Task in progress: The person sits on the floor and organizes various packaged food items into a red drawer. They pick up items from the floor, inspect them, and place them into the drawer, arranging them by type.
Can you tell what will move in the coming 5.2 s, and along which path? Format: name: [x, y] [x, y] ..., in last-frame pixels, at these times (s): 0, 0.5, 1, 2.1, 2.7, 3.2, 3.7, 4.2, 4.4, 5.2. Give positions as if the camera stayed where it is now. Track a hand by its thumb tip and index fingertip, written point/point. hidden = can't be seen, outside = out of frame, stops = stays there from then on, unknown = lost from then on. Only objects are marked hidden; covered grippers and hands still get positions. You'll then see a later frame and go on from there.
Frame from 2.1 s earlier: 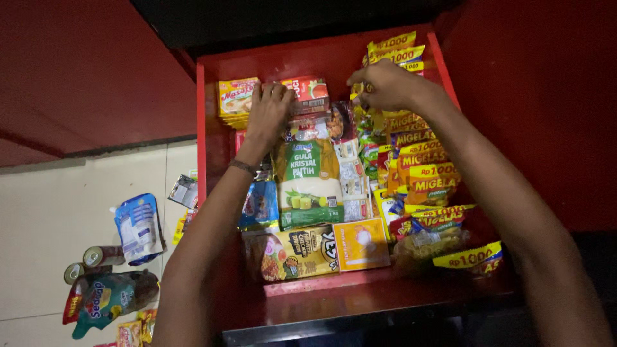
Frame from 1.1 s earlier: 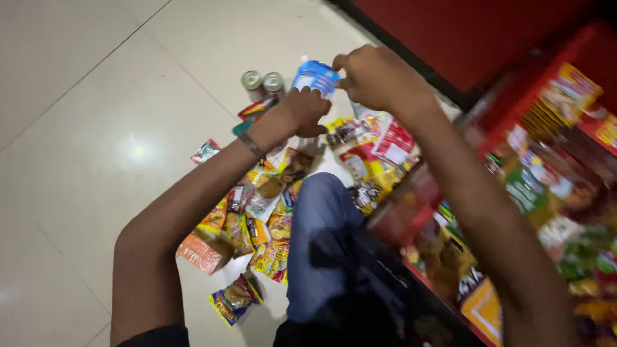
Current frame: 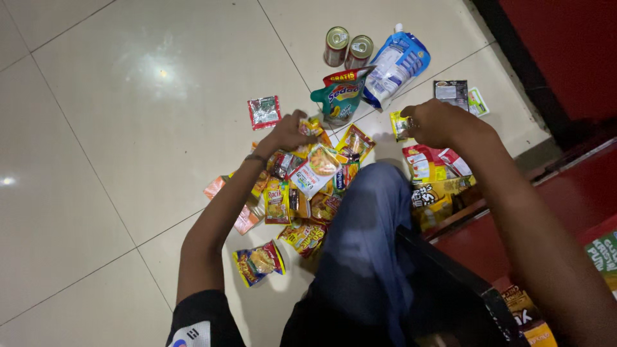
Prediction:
orange and yellow Migelas noodle packet: [313, 133] [333, 139] [444, 145] outside outside outside outside outside outside outside
left hand: [316, 142]/[304, 116] [314, 132]/[306, 134] [425, 119]/[422, 130] outside outside outside outside outside outside outside
right hand: [407, 135]/[404, 115] [416, 132]/[408, 114] [486, 210]/[499, 156] outside outside outside outside outside outside outside

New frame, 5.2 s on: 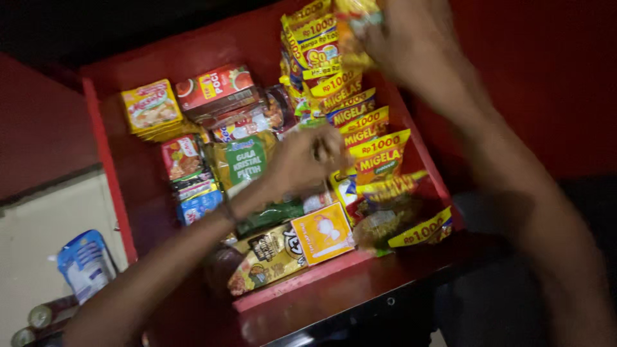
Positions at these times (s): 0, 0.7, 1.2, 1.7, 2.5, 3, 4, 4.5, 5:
orange and yellow Migelas noodle packet: [357, 34] [306, 41] [294, 51] [301, 57] [299, 70] [298, 72] [301, 74] [308, 76] [308, 76]
left hand: [341, 162]/[334, 146] [293, 108]/[267, 76] [288, 114]/[265, 80] [288, 118]/[267, 80] [301, 118]/[268, 78] [300, 117]/[265, 78] [303, 116]/[266, 68] [300, 115]/[263, 73] [298, 114]/[259, 77]
right hand: [360, 31]/[377, 8] [320, 49]/[312, 19] [312, 55]/[296, 31] [318, 66]/[297, 37] [323, 80]/[305, 62] [314, 83]/[298, 63] [308, 77]/[295, 65] [315, 62]/[294, 41] [314, 64]/[298, 43]

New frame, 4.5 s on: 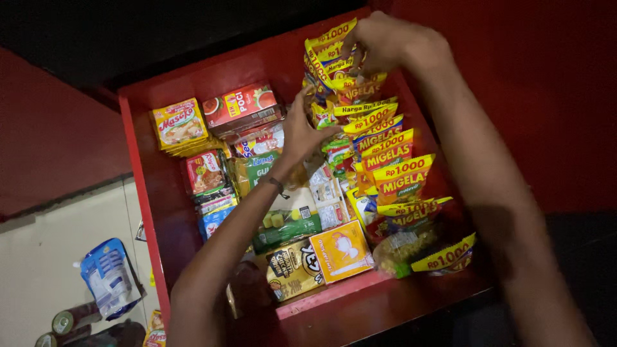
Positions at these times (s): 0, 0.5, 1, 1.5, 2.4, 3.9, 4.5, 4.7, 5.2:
red and yellow So Yumie noodle packet: hidden hidden hidden hidden [210, 256] [210, 256] [210, 256] [210, 256] [176, 253]
blue spouted refill pouch: [110, 279] [110, 279] [110, 279] [110, 279] [110, 279] [108, 258] [97, 252] stops
left hand: [342, 129]/[312, 85] [340, 128]/[307, 88] [313, 146]/[287, 82] [221, 125]/[214, 114] [63, 210]/[45, 208] [100, 247]/[98, 255] [108, 277]/[85, 286] [172, 253]/[161, 262] [174, 261]/[174, 264]
right hand: [365, 80]/[346, 57] [363, 81]/[349, 59] [347, 81]/[333, 61] [317, 128]/[300, 118] [263, 181]/[238, 167] [80, 226]/[74, 209] [73, 217]/[70, 198] [67, 220]/[66, 201] [95, 218]/[87, 207]

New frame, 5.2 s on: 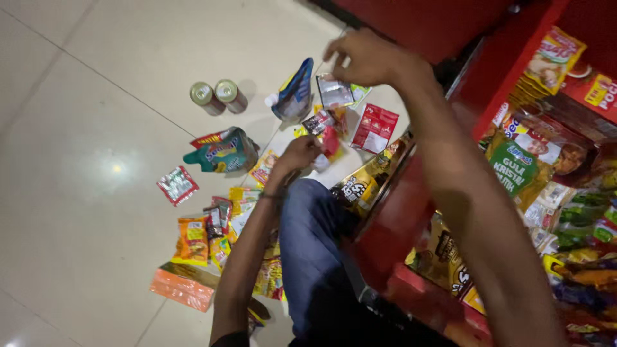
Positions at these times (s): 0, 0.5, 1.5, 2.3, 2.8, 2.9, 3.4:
red and yellow So Yumie noodle packet: [328, 145] [468, 102] outside outside outside outside outside
left hand: [321, 149]/[318, 151] [426, 41]/[437, 33] outside outside outside outside outside
right hand: [337, 75]/[333, 57] [524, 173]/[549, 98] outside outside outside outside outside

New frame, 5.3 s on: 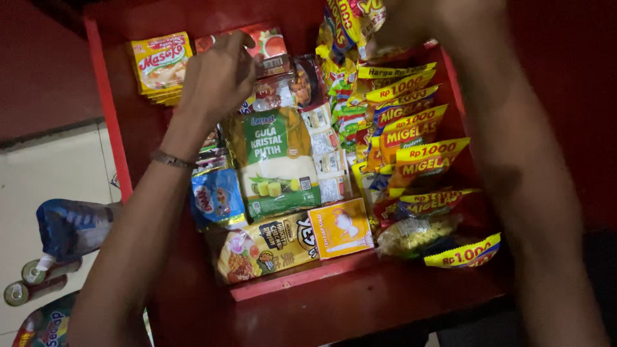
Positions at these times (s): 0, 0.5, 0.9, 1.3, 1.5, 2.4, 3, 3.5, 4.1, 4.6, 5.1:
red and yellow So Yumie noodle packet: [364, 21] [357, 31] [357, 38] [355, 38] [357, 36] [361, 32] hidden hidden hidden hidden [395, 19]
teal Sedaap soy sauce pouch: [46, 326] [46, 326] [46, 326] [46, 326] [46, 326] [46, 326] [46, 326] [46, 326] outside outside [327, 84]
left hand: [255, 64]/[246, 46] [345, 69]/[329, 3] [336, 69]/[318, 13] [327, 67]/[319, 17] [332, 68]/[321, 14] [257, 74]/[265, 46] outside [23, 280]/outside [32, 259]/[15, 263] outside [256, 10]/outside
right hand: [379, 34]/[394, 8] [349, 45]/[361, 6] [348, 45]/[372, 20] [359, 44]/[374, 18] [355, 45]/[371, 19] [363, 41]/[361, 13] [203, 147]/[199, 137] [109, 204]/[96, 197] [114, 213]/[102, 202] [105, 240]/[44, 178] [333, 123]/[336, 75]

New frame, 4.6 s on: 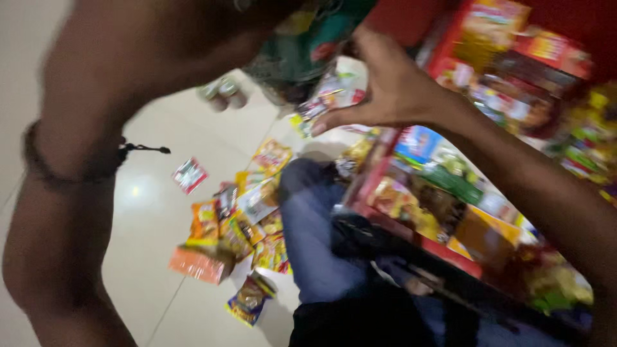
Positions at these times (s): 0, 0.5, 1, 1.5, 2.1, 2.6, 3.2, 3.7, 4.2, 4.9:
teal Sedaap soy sauce pouch: [304, 48] outside [579, 106] [589, 104] [598, 90] [579, 87] [567, 87] [565, 98] [593, 123] [581, 113]
left hand: [268, 33]/[259, 16] outside [578, 67]/[562, 79] [586, 63]/[559, 74] [616, 48]/[595, 69] [568, 14]/outside [529, 16]/[597, 61] [524, 49]/[570, 89] outside outside
right hand: [327, 128]/[326, 49] outside [591, 130]/[580, 106] [606, 146]/[607, 99] [604, 144]/outside [596, 167]/outside [546, 164]/[604, 119] [611, 145]/outside outside outside

